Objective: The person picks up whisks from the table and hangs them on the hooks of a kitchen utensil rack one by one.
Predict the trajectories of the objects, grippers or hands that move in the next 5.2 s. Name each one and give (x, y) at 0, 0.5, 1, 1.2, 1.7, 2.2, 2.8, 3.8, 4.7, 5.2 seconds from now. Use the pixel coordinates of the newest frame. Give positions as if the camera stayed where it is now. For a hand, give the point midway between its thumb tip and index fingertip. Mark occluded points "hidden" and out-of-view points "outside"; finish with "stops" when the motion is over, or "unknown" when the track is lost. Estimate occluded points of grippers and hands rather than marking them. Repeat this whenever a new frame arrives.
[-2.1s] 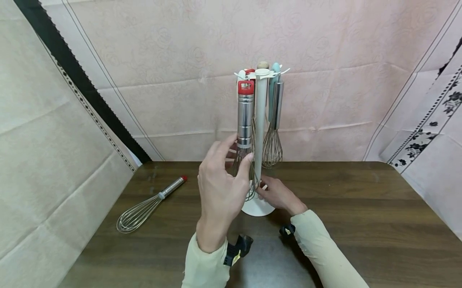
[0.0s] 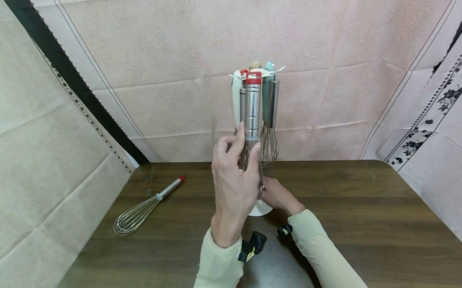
steel whisk with red cap: (252, 134) (261, 134) (259, 135) (255, 136) (246, 138) (240, 134) (239, 131) (237, 125) stops
left hand: (250, 133) (260, 132) (257, 132) (253, 132) (243, 133) (239, 135) (236, 137) (232, 134) (210, 142) (189, 154)

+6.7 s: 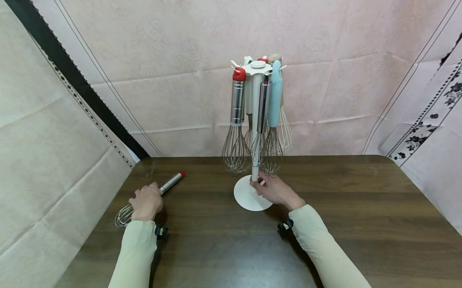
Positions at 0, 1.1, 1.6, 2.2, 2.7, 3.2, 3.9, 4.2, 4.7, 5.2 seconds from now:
steel whisk with red cap: (152, 196) (156, 191) (157, 184) (161, 176) (162, 174) (166, 171) (176, 164) (184, 161) (207, 152) (233, 139)
left hand: (155, 197) (156, 190) (158, 180) (160, 174) (163, 172) (166, 170) (177, 162) (187, 159) (211, 151) (238, 141)

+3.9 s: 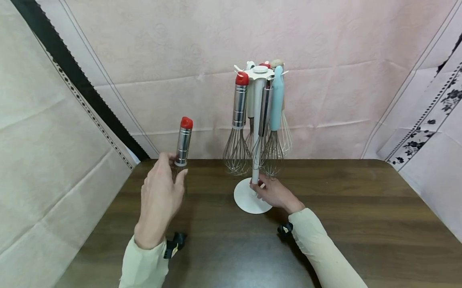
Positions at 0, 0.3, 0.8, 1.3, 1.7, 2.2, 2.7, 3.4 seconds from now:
steel whisk with red cap: (180, 166) (189, 162) (212, 155) (238, 142) (248, 138) (248, 136) (246, 133) (248, 132)
left hand: (179, 164) (189, 161) (213, 153) (240, 144) (249, 137) (248, 136) (247, 139) (246, 143)

